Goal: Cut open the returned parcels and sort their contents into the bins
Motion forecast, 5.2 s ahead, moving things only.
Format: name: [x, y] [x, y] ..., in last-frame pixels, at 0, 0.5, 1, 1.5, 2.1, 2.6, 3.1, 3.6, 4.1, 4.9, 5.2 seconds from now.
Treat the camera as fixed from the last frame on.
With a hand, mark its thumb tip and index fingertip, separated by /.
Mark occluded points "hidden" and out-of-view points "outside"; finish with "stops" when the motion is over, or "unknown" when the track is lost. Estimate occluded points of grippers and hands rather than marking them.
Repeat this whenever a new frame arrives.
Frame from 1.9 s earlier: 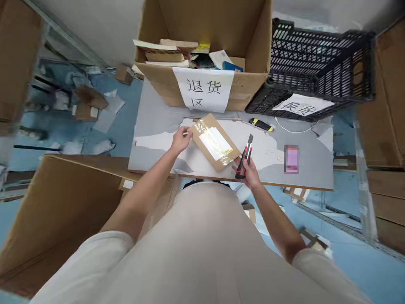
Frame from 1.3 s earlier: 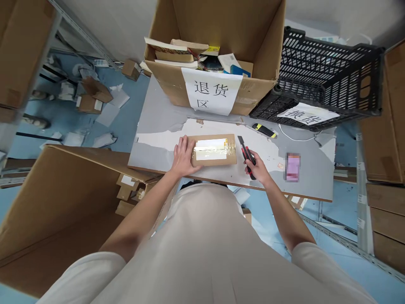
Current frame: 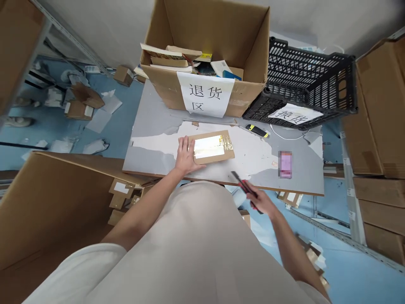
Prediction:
small taped cardboard parcel: [211, 147] [206, 149] [211, 157] [211, 154] [213, 155] [214, 149] [214, 148] stops
red and black utility knife: [247, 191] [236, 155] [242, 150] [244, 160] [243, 165] [242, 137] [221, 142] [206, 145] [215, 149] [255, 157] [246, 161]
left hand: [205, 167]/[194, 141] [193, 168]/[186, 156] [195, 147]/[191, 155] [185, 160]/[187, 155] [192, 172]/[191, 172] [198, 148]/[191, 152] [205, 164]/[207, 156] [204, 164]/[206, 157] [202, 163]/[206, 157] [209, 166]/[207, 151] [212, 165]/[207, 139]
right hand: [246, 197]/[244, 182] [229, 160]/[234, 156] [235, 152]/[240, 154] [237, 165]/[240, 161] [235, 172]/[241, 172] [237, 144]/[241, 147] [226, 147]/[222, 138] [217, 148]/[201, 144] [225, 152]/[210, 148] [262, 167]/[258, 153] [249, 167]/[248, 155]

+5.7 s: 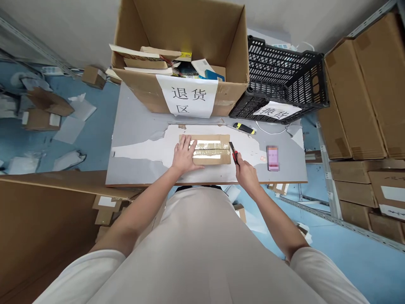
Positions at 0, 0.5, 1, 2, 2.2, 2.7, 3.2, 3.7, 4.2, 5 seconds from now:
red and black utility knife: [235, 157] [232, 162] [230, 176] [213, 151] [217, 175] [222, 166] [226, 150] [221, 158] [216, 165] [235, 158]
left hand: [204, 166]/[197, 142] [202, 165]/[196, 142] [204, 168]/[197, 142] [183, 168]/[180, 160] [189, 140]/[183, 128] [179, 131]/[180, 130] [181, 155]/[175, 136] [194, 164]/[188, 136] [195, 163]/[188, 136] [194, 159]/[188, 139]
right hand: [238, 165]/[238, 153] [242, 179]/[237, 162] [239, 187]/[238, 173] [221, 146]/[221, 143] [220, 168]/[221, 168] [225, 162]/[226, 162] [229, 151]/[233, 143] [230, 167]/[230, 153] [229, 171]/[227, 156] [240, 167]/[246, 157]

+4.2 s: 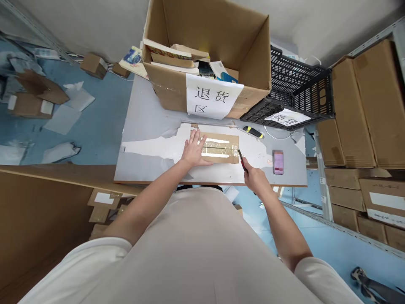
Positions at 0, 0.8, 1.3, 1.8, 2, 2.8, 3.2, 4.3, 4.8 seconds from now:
red and black utility knife: [244, 165] [254, 160] [262, 163] stops
green and white checkered book: hidden hidden hidden hidden hidden hidden hidden [208, 147] [223, 147]
white foam wrapping sheet: hidden hidden hidden [215, 145] [215, 145] [215, 145] [215, 145] [207, 146] [221, 146]
left hand: [212, 163]/[206, 136] [211, 159]/[206, 138] [212, 168]/[212, 156] [213, 171]/[211, 156] [213, 169]/[210, 151] [182, 159]/[191, 137] [215, 159]/[211, 160] [207, 168]/[189, 142] [207, 162]/[190, 138]
right hand: [247, 172]/[244, 158] [253, 168]/[257, 160] [233, 153]/[236, 138] [229, 124]/[230, 120] [233, 129]/[231, 120] [241, 172]/[231, 167] [224, 156]/[222, 159] [212, 151]/[221, 146] unknown

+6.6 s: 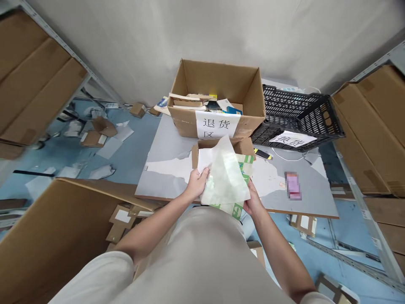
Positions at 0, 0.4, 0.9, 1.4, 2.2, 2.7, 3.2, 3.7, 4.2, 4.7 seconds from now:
green and white checkered book: [235, 186] [239, 174] [231, 172] [234, 177] [250, 179] [257, 181] [243, 175] [231, 173] [235, 181] [222, 167]
white foam wrapping sheet: [222, 174] [165, 161] [172, 171] stops
left hand: [212, 169]/[211, 173] [147, 170]/[148, 164] [203, 187]/[196, 168] [216, 187]/[214, 177] [235, 201]/[228, 189] [240, 202]/[239, 193] [236, 193]/[243, 189] [213, 190]/[214, 184] [209, 187]/[215, 187] [188, 184]/[204, 175]
right hand: [238, 183]/[238, 175] [243, 178]/[243, 167] [239, 176]/[240, 165] [262, 157]/[255, 157] [269, 156]/[261, 154] [276, 159]/[265, 151] [264, 159]/[257, 149] [257, 146]/[248, 146] [248, 153]/[241, 143] [238, 152]/[234, 148]

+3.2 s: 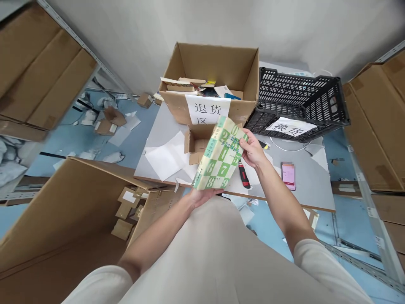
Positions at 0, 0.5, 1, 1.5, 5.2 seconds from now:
small taped cardboard parcel: [199, 144] [199, 144] [199, 144] [199, 144] outside
green and white checkered book: [221, 157] [210, 155] [210, 161] [200, 148] hidden
left hand: [212, 173]/[223, 171] [190, 169]/[195, 165] [187, 166]/[195, 168] [164, 161]/[186, 157] unknown
right hand: [240, 140]/[238, 132] [233, 127]/[229, 129] [221, 133]/[220, 124] [213, 132]/[215, 130] outside

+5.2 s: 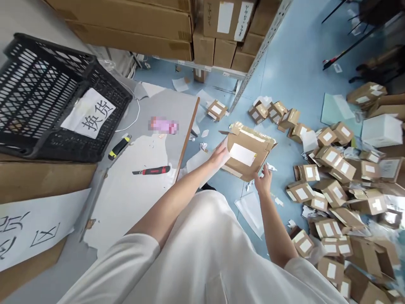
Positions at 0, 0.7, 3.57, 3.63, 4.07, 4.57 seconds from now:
long taped cardboard parcel with white label: hidden hidden [175, 286] [175, 286] outside outside
right hand: [254, 174]/[262, 163] [221, 155]/[223, 146] [165, 291]/[164, 286] [165, 293]/[162, 289] outside outside

